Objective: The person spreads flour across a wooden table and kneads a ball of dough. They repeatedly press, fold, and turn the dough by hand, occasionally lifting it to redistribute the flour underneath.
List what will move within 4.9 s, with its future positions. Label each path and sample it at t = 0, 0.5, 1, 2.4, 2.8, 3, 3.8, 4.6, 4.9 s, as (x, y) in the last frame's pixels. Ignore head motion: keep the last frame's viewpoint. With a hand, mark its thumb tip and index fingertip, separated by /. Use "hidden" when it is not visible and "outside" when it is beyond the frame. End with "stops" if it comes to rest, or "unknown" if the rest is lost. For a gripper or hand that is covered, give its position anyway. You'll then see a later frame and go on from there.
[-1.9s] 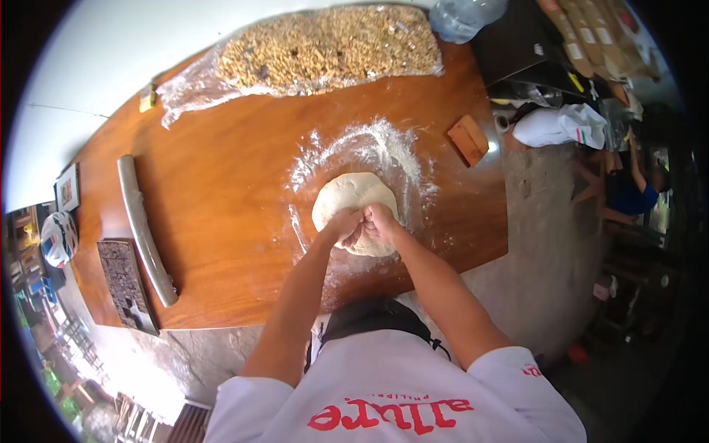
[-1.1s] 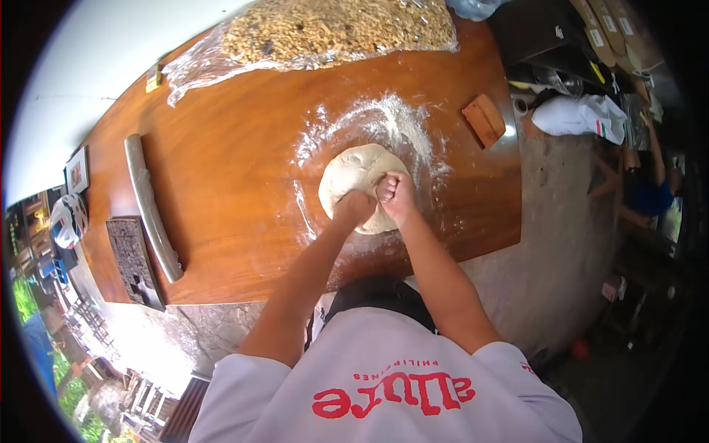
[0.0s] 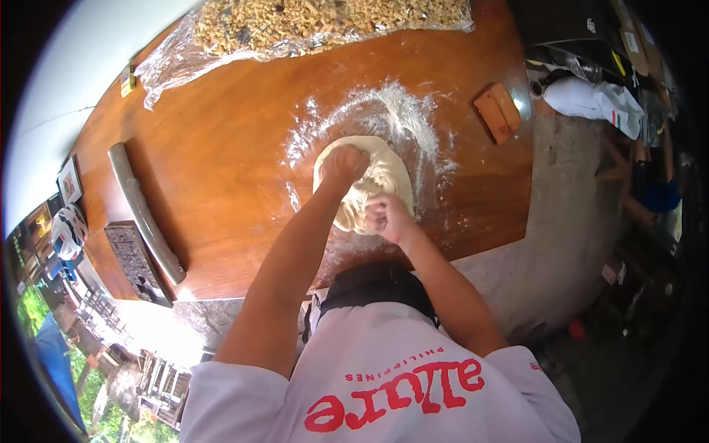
ball of pale dough: (364, 185) (365, 187) (365, 186) (363, 197) (362, 219) (368, 202) (372, 231) (370, 211) (370, 191)
left hand: (362, 154)/(355, 166) (355, 168)/(350, 180) (362, 192)/(353, 195) (389, 237)/(386, 219) (323, 223)/(316, 211) (330, 206)/(322, 192) (365, 267)/(360, 249) (351, 212)/(341, 192) (353, 200)/(333, 186)
right hand: (369, 198)/(383, 207) (353, 205)/(359, 215) (365, 218)/(376, 222) (344, 194)/(329, 175) (335, 187)/(346, 179) (338, 206)/(343, 192) (400, 239)/(391, 225) (350, 205)/(344, 184) (327, 177)/(316, 158)

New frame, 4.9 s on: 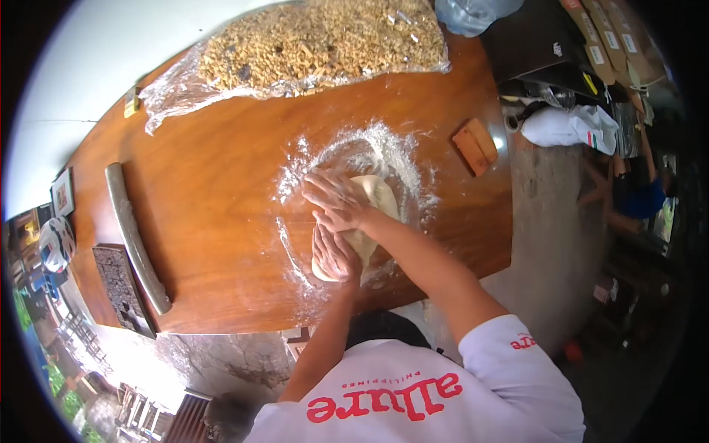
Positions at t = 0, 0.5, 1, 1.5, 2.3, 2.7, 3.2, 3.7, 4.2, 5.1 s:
ball of pale dough: (357, 225) (370, 240) (369, 252) (365, 237) (353, 206) (366, 225) (332, 254) (336, 241) (298, 288) (264, 338)
left hand: (341, 234)/(322, 220) (377, 268)/(363, 267) (388, 309)/(391, 287) (364, 225)/(357, 208) (336, 174)/(329, 149) (353, 229)/(342, 206) (334, 246)/(303, 221) (352, 255)/(312, 227) (281, 303)/(287, 273) (243, 343)/(255, 326)
right hand: (316, 211)/(306, 193) (381, 174)/(378, 165) (403, 238)/(400, 229) (410, 257)/(410, 246) (342, 185)/(340, 159) (384, 201)/(389, 188) (321, 274)/(316, 264) (368, 178)/(374, 160) (393, 190)/(389, 185) (325, 287)/(321, 264)

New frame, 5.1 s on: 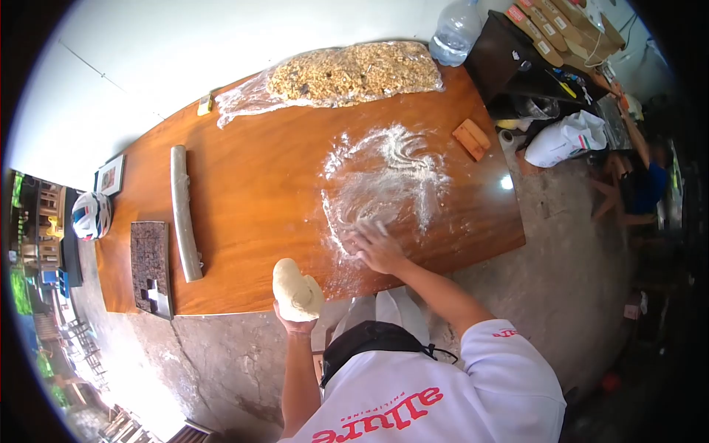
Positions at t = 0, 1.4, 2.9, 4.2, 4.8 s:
ball of pale dough: (296, 291) (378, 198) (385, 213) (382, 221) (380, 187)
left hand: (274, 293)/(290, 277) (370, 185)/(364, 184) (365, 193)/(363, 197) (377, 207)/(377, 204) (362, 180)/(356, 168)
right hand: (359, 247)/(357, 226) (370, 187)/(376, 172) (400, 200)/(406, 191) (378, 209)/(384, 201) (365, 173)/(362, 153)

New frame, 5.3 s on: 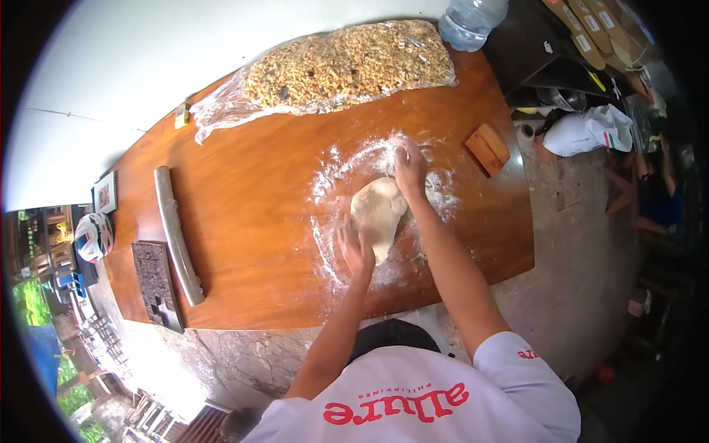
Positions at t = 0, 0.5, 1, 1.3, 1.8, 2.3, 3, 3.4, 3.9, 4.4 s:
ball of pale dough: (378, 216) (371, 256) (368, 267) (370, 218) (371, 209) (371, 248) (377, 248) (380, 200) (380, 234) (379, 245)
left hand: (361, 224)/(345, 211) (369, 221)/(357, 209) (364, 260)/(358, 240) (355, 193)/(347, 173) (353, 214)/(349, 205) (354, 217)/(353, 214) (366, 237)/(362, 216) (354, 177)/(345, 161) (378, 250)/(356, 236) (362, 241)/(357, 229)
right hand: (395, 151)/(392, 142) (376, 242)/(370, 235) (369, 257)/(372, 239) (364, 184)/(367, 161) (391, 153)/(388, 143) (379, 244)/(377, 236) (364, 241)/(370, 219) (355, 155)/(356, 140) (398, 213)/(398, 204) (374, 255)/(372, 242)

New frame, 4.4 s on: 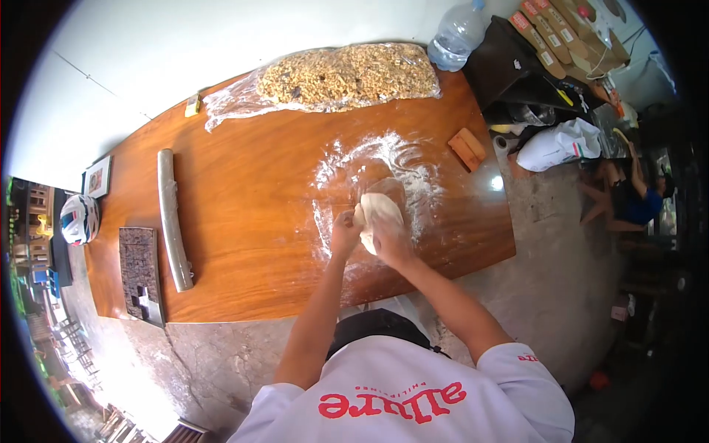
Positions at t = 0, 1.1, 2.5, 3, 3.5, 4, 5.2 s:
ball of pale dough: (378, 221) (378, 205) (381, 235) (376, 192) (381, 218) (380, 232) (382, 214)
left hand: (362, 219)/(356, 211) (377, 183)/(369, 164) (371, 230)/(365, 214) (343, 179)/(338, 168) (360, 206)/(352, 204) (363, 215)/(366, 214) (363, 216)/(357, 208)
right hand: (375, 228)/(373, 215) (370, 193)/(375, 171) (371, 228)/(374, 208) (347, 164)/(348, 150) (381, 215)/(379, 205) (370, 212)/(372, 203) (391, 186)/(390, 179)

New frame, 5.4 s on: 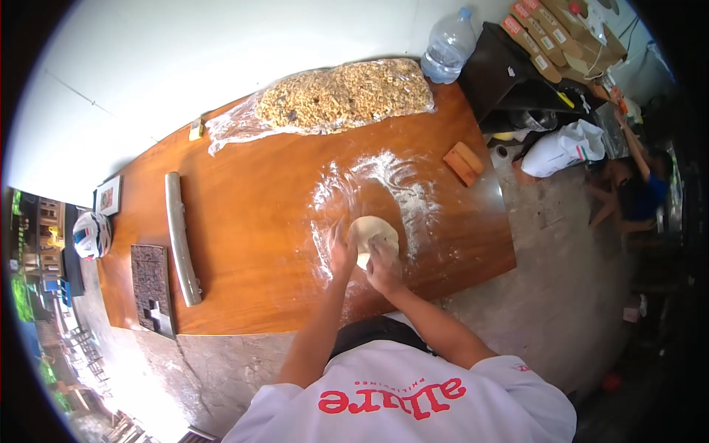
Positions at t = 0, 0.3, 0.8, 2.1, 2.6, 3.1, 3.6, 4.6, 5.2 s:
ball of pale dough: (373, 241) (375, 253) (369, 271) (359, 227) (352, 231) (341, 233) (336, 235) (353, 227) (350, 239)
left hand: (351, 228)/(347, 220) (371, 233)/(371, 228) (368, 264)/(365, 246) (388, 234)/(383, 207) (361, 226)/(348, 211) (343, 229)/(334, 215) (338, 237)/(328, 221) (338, 215)/(330, 204) (331, 213)/(327, 204)
right hand: (372, 253)/(372, 238) (385, 224)/(388, 219) (365, 267)/(373, 248) (409, 221)/(405, 206) (407, 233)/(411, 214) (376, 245)/(367, 228) (383, 263)/(368, 251) (373, 211)/(371, 209) (344, 207)/(348, 203)

